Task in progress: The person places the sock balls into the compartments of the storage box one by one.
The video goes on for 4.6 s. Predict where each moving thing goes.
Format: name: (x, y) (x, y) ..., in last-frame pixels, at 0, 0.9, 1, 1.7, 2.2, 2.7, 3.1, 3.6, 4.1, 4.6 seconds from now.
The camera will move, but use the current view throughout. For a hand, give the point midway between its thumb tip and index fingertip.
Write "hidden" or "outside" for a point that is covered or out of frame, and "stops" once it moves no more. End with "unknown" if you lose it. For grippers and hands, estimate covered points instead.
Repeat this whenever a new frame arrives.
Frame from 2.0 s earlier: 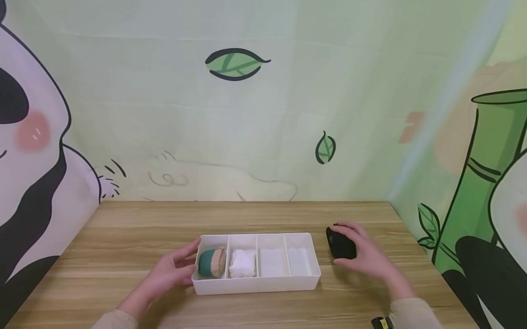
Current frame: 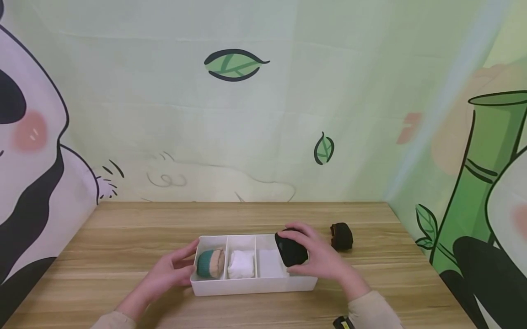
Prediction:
black sock ball with blue trim: (291, 249) (281, 250) (279, 250) (273, 251) (271, 254) (269, 262) stops
right hand: (279, 245) (268, 246) (267, 247) (261, 247) (259, 248) (265, 244) (278, 237) (295, 231) (312, 226) (320, 225)

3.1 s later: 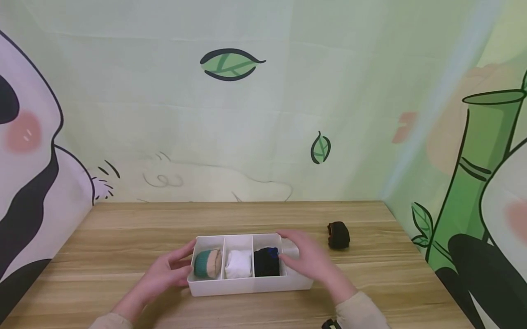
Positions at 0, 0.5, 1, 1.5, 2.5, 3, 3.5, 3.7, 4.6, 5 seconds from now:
right hand: (275, 237) (292, 230) (309, 225) (317, 224) (323, 224) (325, 226) (324, 228) (323, 229) (324, 232) (323, 233)

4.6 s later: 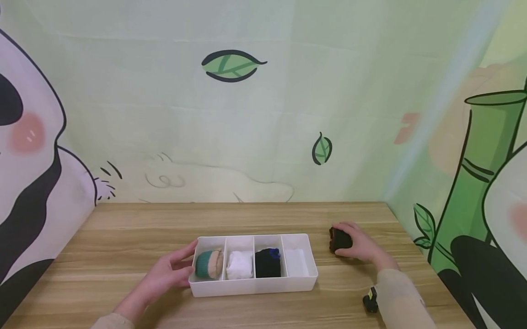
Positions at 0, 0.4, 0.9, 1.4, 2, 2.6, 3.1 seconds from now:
black sock ball with orange trim: (340, 240) (339, 242) (336, 241) (333, 238) (324, 238) (314, 245) (307, 249)
right hand: (326, 233) (324, 234) (322, 234) (319, 231) (311, 232) (302, 239) (296, 243)

